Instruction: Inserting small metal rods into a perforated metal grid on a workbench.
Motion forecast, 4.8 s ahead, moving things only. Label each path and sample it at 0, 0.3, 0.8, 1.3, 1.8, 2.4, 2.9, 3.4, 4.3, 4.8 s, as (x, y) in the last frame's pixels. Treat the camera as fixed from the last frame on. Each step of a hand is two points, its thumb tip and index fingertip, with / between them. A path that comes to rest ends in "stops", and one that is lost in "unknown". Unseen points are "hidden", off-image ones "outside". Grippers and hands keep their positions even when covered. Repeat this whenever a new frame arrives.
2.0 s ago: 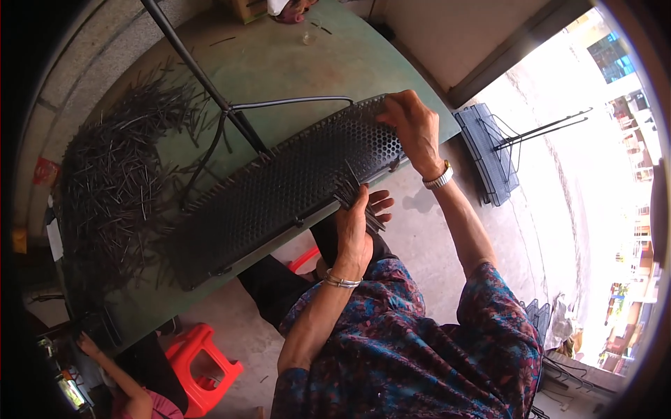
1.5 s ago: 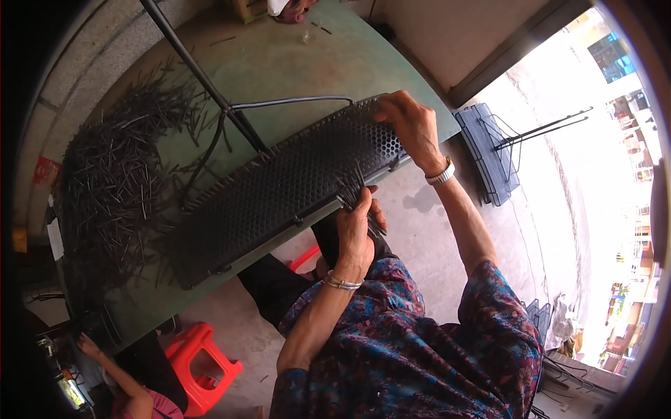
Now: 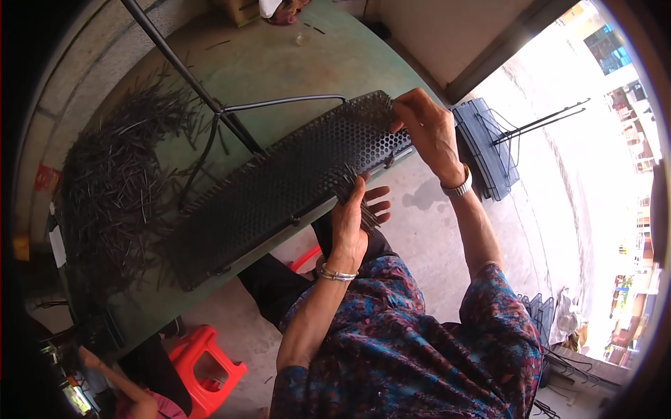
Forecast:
right hand: (400, 107)/(399, 107) (391, 101)/(391, 100) (386, 95)/(386, 96) (372, 110)/(373, 105) (374, 113)/(374, 105) (373, 129)/(374, 116) (379, 165)/(379, 164) (401, 113)/(402, 112) (384, 115)/(381, 109) (373, 165)/(376, 165)

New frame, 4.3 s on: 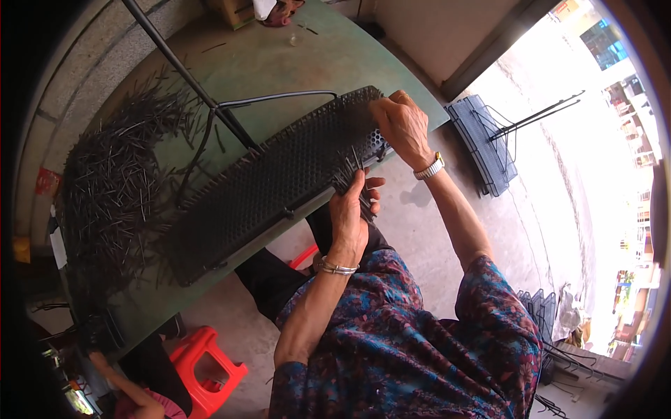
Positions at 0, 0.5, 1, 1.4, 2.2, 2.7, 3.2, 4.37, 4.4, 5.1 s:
left hand: (361, 170)/(367, 170) (365, 171)/(372, 170) (373, 175)/(382, 174) (358, 171)/(368, 170) (358, 171)/(367, 175) (359, 173)/(367, 175) (364, 171)/(373, 174) (368, 173)/(376, 175) (362, 171)/(371, 172) (361, 173)/(369, 174)
right hand: (376, 109)/(373, 104) (366, 158)/(369, 159) (389, 153)/(386, 154) (403, 108)/(403, 106) (383, 114)/(384, 110) (383, 111)/(383, 106) (389, 113)/(388, 111) (412, 138)/(408, 140) (419, 129)/(416, 130) (412, 113)/(411, 112)

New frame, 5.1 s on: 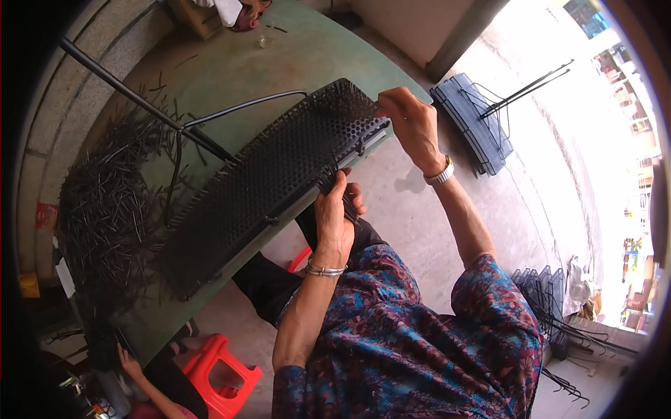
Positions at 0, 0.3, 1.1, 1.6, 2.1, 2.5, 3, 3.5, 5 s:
left hand: (340, 170)/(349, 169) (342, 170)/(352, 171) (344, 169)/(354, 168) (345, 168)/(355, 168) (347, 168)/(356, 166) (347, 170)/(354, 166) (351, 170)/(357, 167) (352, 170)/(358, 166) (362, 173)/(368, 169)
right hand: (385, 101)/(385, 100) (376, 111)/(372, 108) (374, 112)/(372, 104) (370, 112)/(369, 106) (373, 110)/(371, 107) (374, 108)/(374, 107) (375, 107)/(375, 104) (369, 119)/(368, 108) (363, 155)/(362, 156)

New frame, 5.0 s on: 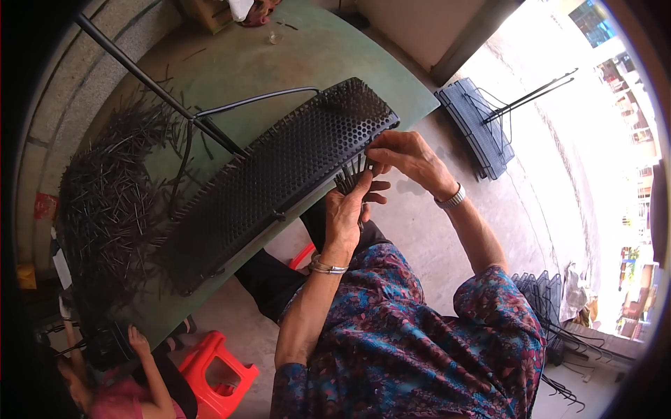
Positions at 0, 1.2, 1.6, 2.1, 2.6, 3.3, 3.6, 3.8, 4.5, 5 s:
left hand: (372, 171)/(377, 168) (350, 168)/(367, 168) (351, 169)/(367, 172) (349, 168)/(362, 169) (346, 170)/(357, 170) (347, 170)/(358, 169) (351, 167)/(360, 163) (353, 167)/(362, 160) (360, 170)/(365, 163) (358, 166)/(367, 165)
right hand: (373, 153)/(371, 155) (391, 98)/(392, 95) (391, 102)/(390, 98) (384, 105)/(382, 101) (370, 112)/(367, 107) (381, 112)/(379, 102) (378, 112)/(377, 106) (380, 109)/(378, 104) (359, 141)/(360, 131) (366, 145)/(364, 146)

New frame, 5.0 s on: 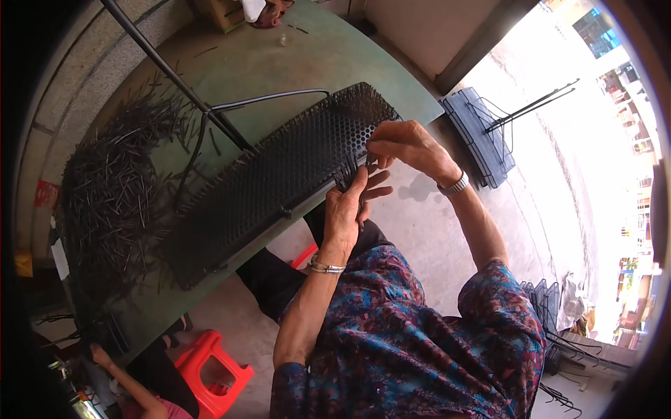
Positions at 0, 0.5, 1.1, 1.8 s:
left hand: (366, 167)/(374, 167) (349, 167)/(359, 169) stops
right hand: (374, 147)/(372, 148) (386, 105)/(389, 104) (372, 111)/(371, 105) (369, 116)/(369, 105)

